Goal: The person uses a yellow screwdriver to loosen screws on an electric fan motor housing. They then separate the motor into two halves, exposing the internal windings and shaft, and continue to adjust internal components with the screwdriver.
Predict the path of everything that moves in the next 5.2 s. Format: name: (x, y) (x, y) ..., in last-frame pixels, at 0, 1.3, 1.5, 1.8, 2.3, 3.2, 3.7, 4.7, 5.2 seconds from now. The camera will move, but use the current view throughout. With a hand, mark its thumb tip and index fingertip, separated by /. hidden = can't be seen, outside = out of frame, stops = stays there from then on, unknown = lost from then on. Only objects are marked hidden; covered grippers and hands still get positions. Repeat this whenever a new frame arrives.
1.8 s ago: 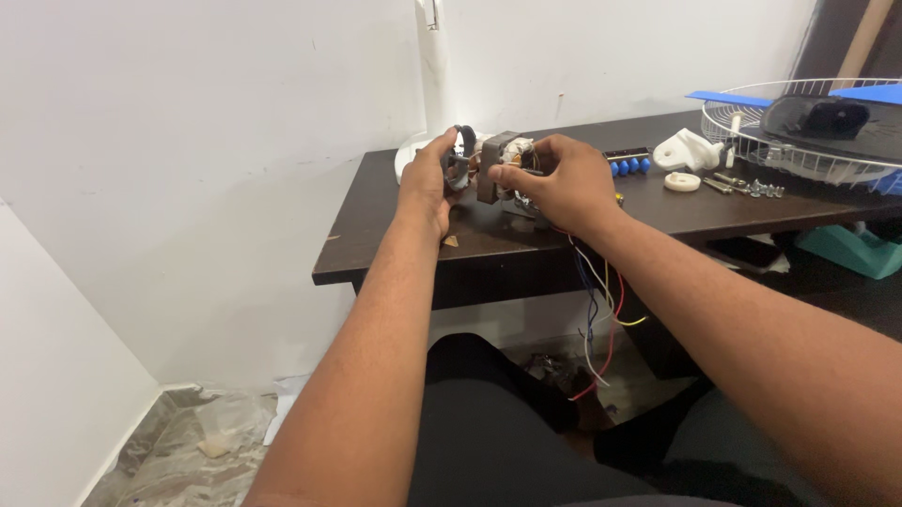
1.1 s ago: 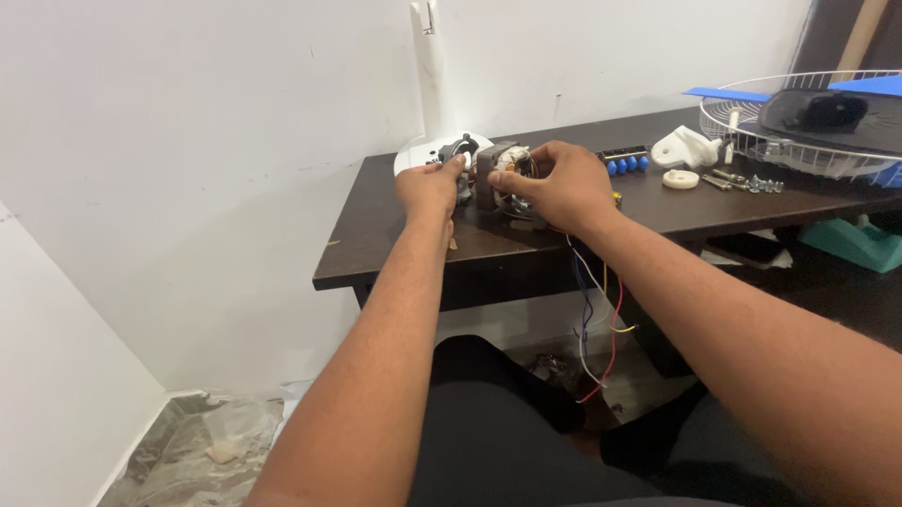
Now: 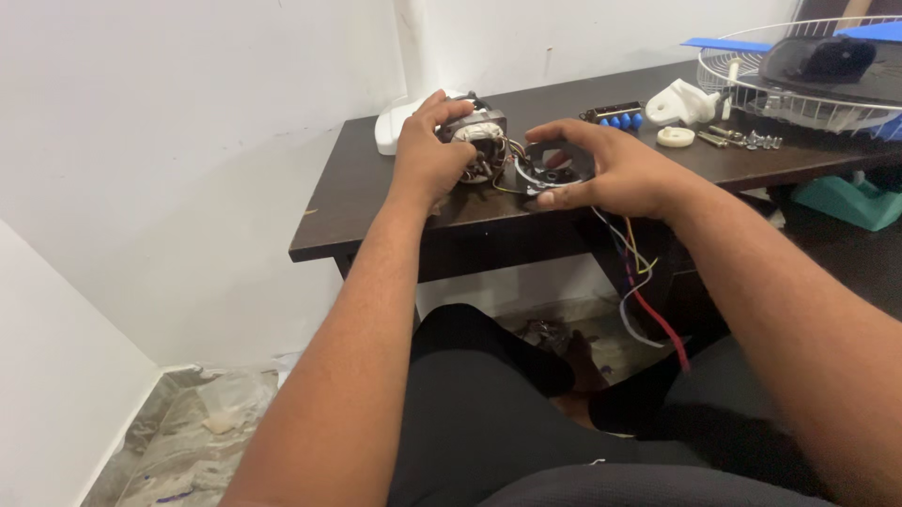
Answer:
round silver motor housing with wires: (554, 168) (524, 179) (520, 181) (522, 172) (519, 160) (516, 190) (515, 181) (507, 199) (508, 200)
yellow screwdriver: (579, 157) (579, 157) (579, 157) (579, 157) (579, 157) (579, 157) (579, 157) (558, 139) (552, 105)
left hand: (463, 154)/(470, 108) (531, 197)/(482, 130) (530, 202)/(486, 145) (532, 196)/(493, 140) (514, 181)/(498, 139) (521, 208)/(497, 171) (546, 203)/(504, 187) (545, 226)/(502, 228) (545, 228)/(469, 163)
right hand: (539, 207)/(529, 134) (600, 103)/(587, 137) (652, 99)/(623, 111) (588, 115)/(576, 114) (524, 160)/(526, 164) (529, 172)/(522, 167) (542, 175)/(536, 153) (567, 154)/(595, 111) (602, 67)/(598, 80)

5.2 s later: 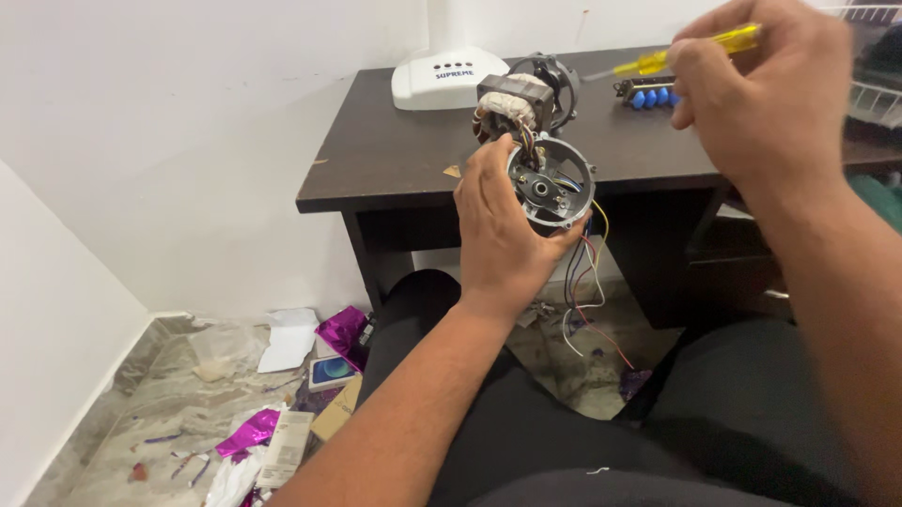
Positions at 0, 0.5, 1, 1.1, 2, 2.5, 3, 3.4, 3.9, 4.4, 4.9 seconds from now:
yellow screwdriver: (669, 58) (591, 136) (598, 138) (600, 134) (604, 158) (601, 168) (600, 162) (589, 154) (596, 157) (594, 157) (597, 175)
right hand: (686, 32)/(676, 49) (578, 121)/(589, 130) (587, 125)/(600, 135) (588, 126)/(601, 135) (581, 162)/(591, 161) (577, 167)/(589, 173) (574, 161)/(601, 160) (550, 166)/(572, 163) (589, 175)/(565, 165) (563, 175)/(585, 157) (596, 191)/(587, 194)

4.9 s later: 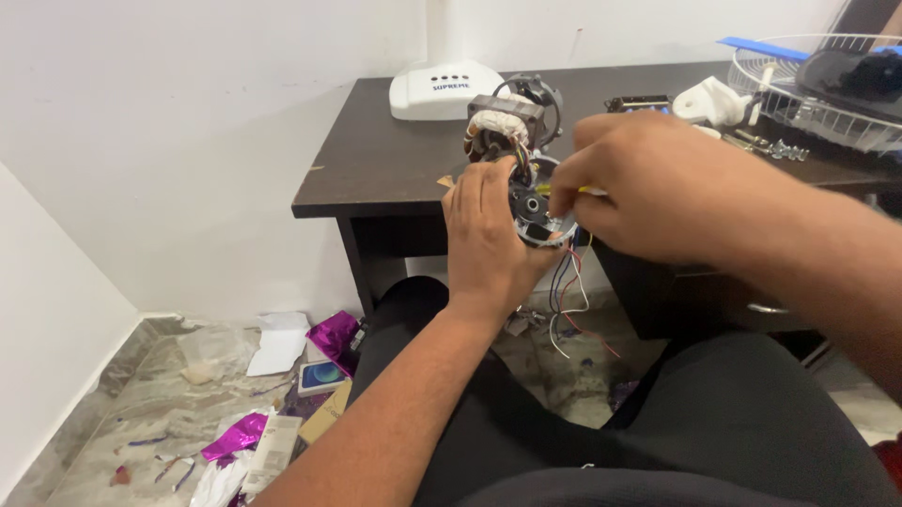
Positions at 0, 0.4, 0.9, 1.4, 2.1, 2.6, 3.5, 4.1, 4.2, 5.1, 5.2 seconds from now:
round silver motor housing with wires: (537, 203) (536, 205) (535, 208) (536, 206) (533, 206) (533, 204) (531, 201) (515, 196) (519, 197) (541, 205) (542, 205)
yellow screwdriver: (582, 190) (546, 190) (547, 192) (571, 173) (569, 179) (580, 175) (589, 169) (572, 183) (572, 186) (587, 181) (587, 184)
left hand: (565, 234)/(513, 158) (562, 230)/(510, 159) (563, 246)/(509, 163) (563, 244)/(507, 159) (560, 243)/(506, 161) (563, 239)/(497, 154) (574, 229)/(486, 151) (526, 205)/(501, 189) (528, 208)/(510, 190) (553, 236)/(502, 182) (556, 234)/(505, 182)
right hand: (581, 205)/(573, 208) (549, 175)/(589, 192) (538, 205)/(546, 192) (548, 189)/(564, 179) (534, 192)/(550, 175) (549, 185)/(570, 173) (541, 164)/(555, 159) (554, 202)/(564, 181) (550, 204)/(559, 183) (565, 176)/(578, 169) (564, 180)/(574, 176)

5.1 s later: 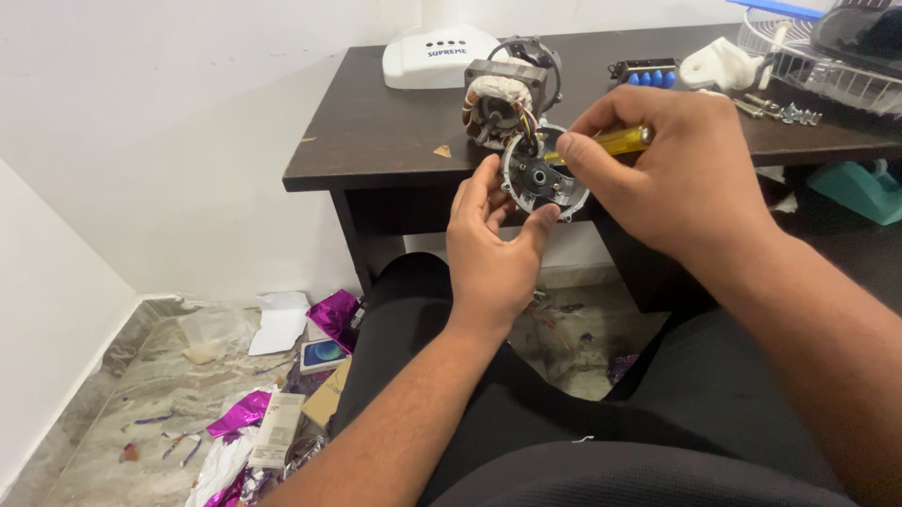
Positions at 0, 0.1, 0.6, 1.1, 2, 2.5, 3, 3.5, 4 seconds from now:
yellow screwdriver: (593, 146) (593, 150) (596, 154) (590, 166) (591, 165) (585, 166) (659, 92) (608, 133) (608, 133)
right hand: (570, 140)/(583, 135) (569, 145)/(579, 142) (571, 151)/(582, 145) (571, 176)/(562, 159) (559, 172)/(559, 152) (558, 172)/(558, 150) (656, 71)/(656, 82) (581, 125)/(583, 115) (541, 176)/(542, 151)

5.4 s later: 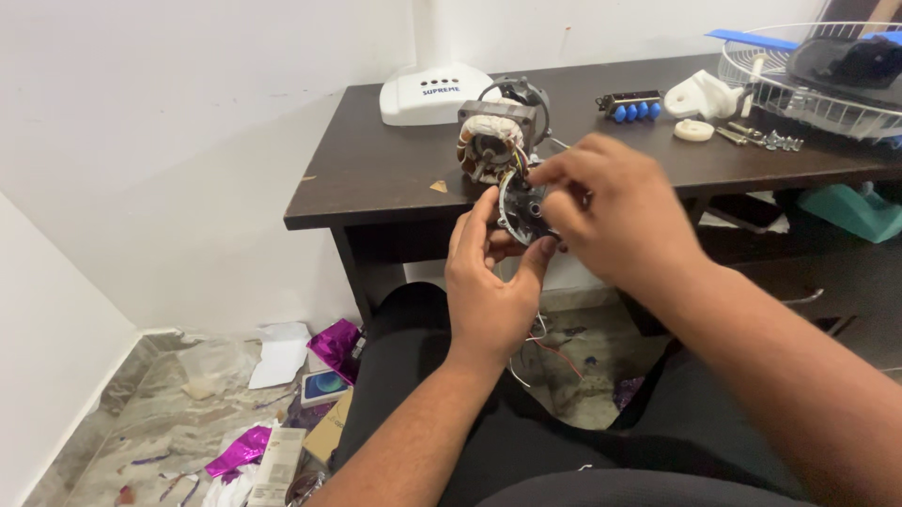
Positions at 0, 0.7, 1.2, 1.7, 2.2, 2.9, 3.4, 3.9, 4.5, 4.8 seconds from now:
yellow screwdriver: (561, 144) (561, 144) (561, 144) (561, 144) (561, 144) (561, 144) (640, 202) (596, 237) (588, 238) (581, 239)
left hand: (550, 242)/(504, 184) (543, 240)/(496, 188) (544, 239)/(500, 186) (542, 229)/(495, 188) (521, 208)/(497, 214) (532, 208)/(537, 224) (519, 210)/(516, 222) (516, 206)/(518, 226) (512, 209)/(508, 220) (513, 209)/(507, 219)
right hand: (560, 195)/(550, 184) (791, 169)/(791, 167) (786, 153)/(797, 152) (787, 166)/(788, 165) (785, 173)/(784, 164) (597, 141)/(627, 143) (651, 199)/(650, 196) (595, 241)/(605, 230) (576, 244)/(592, 228) (559, 243)/(587, 239)

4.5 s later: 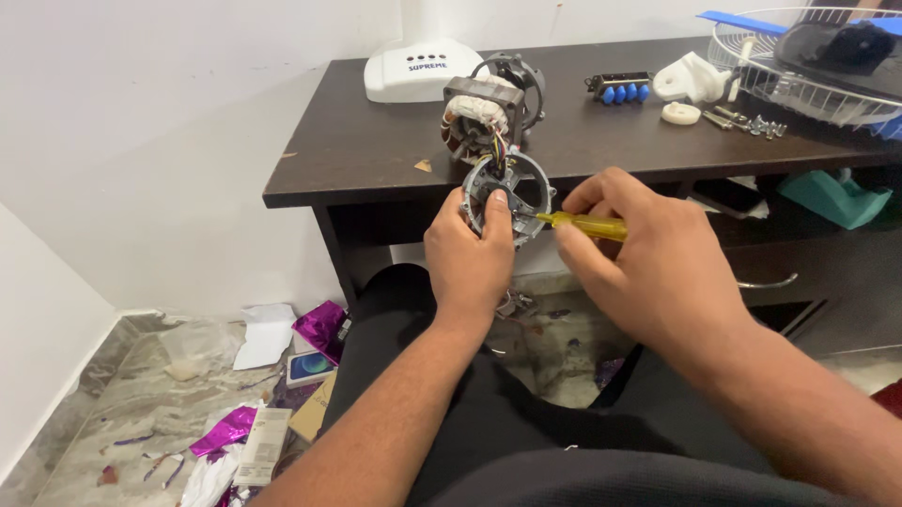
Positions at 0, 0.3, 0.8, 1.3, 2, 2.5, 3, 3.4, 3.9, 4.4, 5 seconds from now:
yellow screwdriver: (575, 223) (568, 224) (570, 229) (574, 231) (574, 234) (571, 238) (572, 234) (576, 236) (573, 233) (572, 234) (572, 243)
right hand: (563, 229)/(580, 213) (545, 228)/(574, 224) (549, 229)/(566, 220) (548, 237)/(554, 218) (547, 237)/(550, 222) (547, 248)/(548, 225) (543, 239)/(548, 221) (552, 237)/(563, 226) (546, 240)/(561, 222) (550, 241)/(560, 225) (544, 248)/(543, 229)

